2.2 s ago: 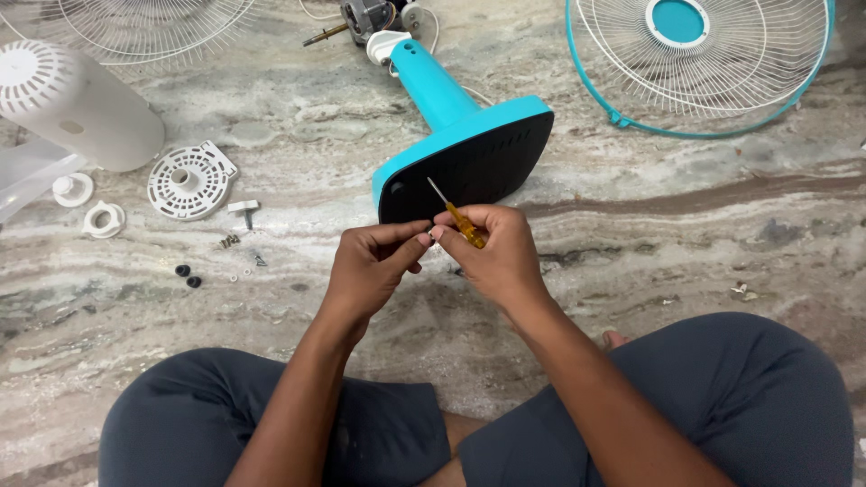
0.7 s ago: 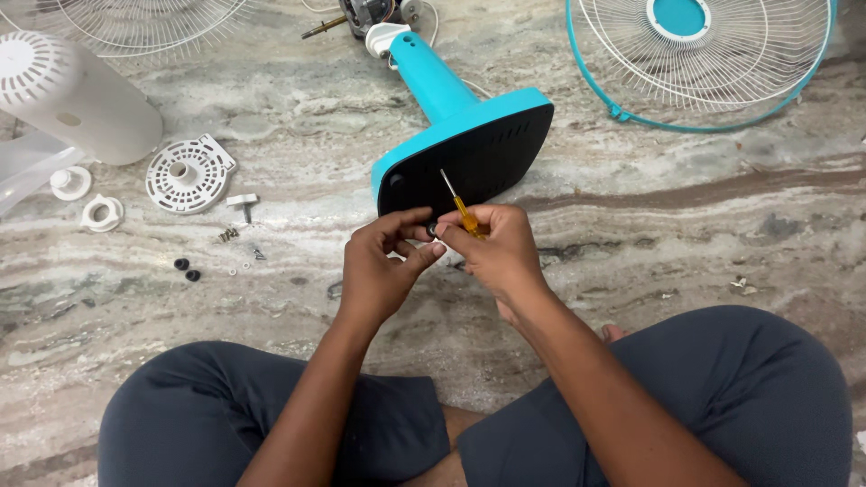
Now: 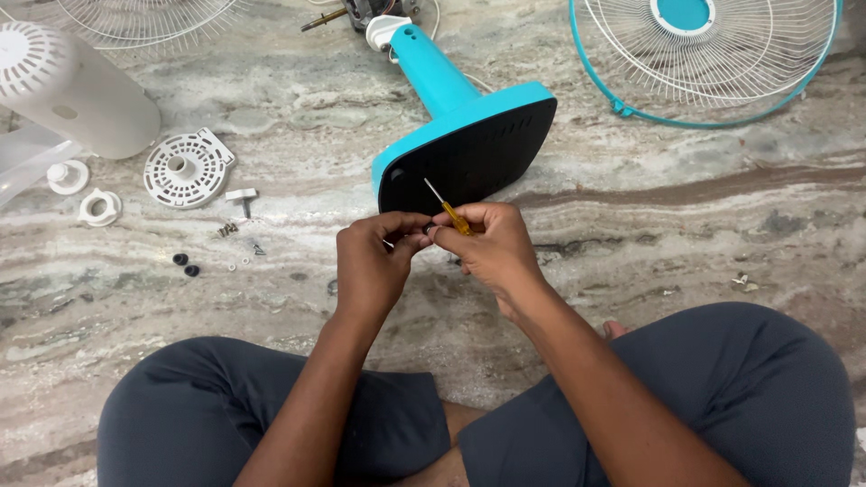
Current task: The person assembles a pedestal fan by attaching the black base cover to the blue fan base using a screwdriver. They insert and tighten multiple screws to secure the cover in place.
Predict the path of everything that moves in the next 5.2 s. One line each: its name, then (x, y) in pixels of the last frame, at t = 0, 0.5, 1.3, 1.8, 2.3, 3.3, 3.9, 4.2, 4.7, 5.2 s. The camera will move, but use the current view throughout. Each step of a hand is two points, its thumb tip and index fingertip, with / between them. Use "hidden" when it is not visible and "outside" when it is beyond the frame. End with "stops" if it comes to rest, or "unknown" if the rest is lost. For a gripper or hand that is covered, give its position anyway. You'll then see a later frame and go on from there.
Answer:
yellow-handled screwdriver: (452, 214) (453, 216) (462, 209) (466, 208) (481, 183) (473, 228) (472, 228) (482, 227) (478, 230) (470, 235)
right hand: (433, 230)/(433, 230) (433, 235)/(435, 232) (440, 234)/(445, 233) (451, 230)/(475, 191) (465, 195)/(467, 212) (447, 226)/(448, 222) (442, 227)/(440, 226) (453, 225)/(452, 224) (451, 230)/(449, 227) (442, 235)/(443, 231)

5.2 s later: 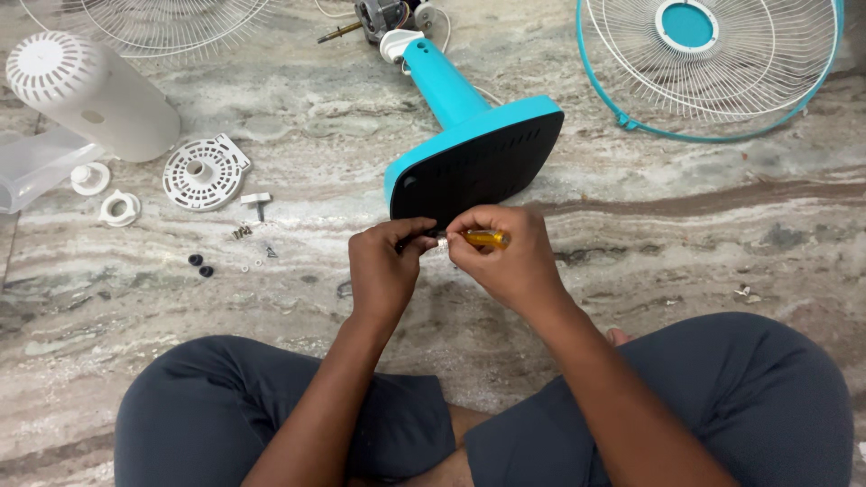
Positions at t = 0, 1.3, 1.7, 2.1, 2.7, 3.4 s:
yellow-handled screwdriver: (478, 238) (481, 248) (513, 226) (482, 231) (446, 257) (477, 229)
small black rubber foot: (432, 233) (432, 236) (431, 233) (423, 241) (423, 248) (427, 257)
left hand: (427, 238)/(429, 218) (427, 240)/(430, 221) (434, 240)/(433, 222) (428, 249)/(424, 230) (422, 251)/(423, 238) (423, 254)/(432, 250)
right hand: (451, 237)/(451, 233) (457, 252)/(456, 240) (490, 219)/(487, 223) (474, 245)/(467, 241) (450, 272)/(453, 256) (448, 235)/(453, 238)

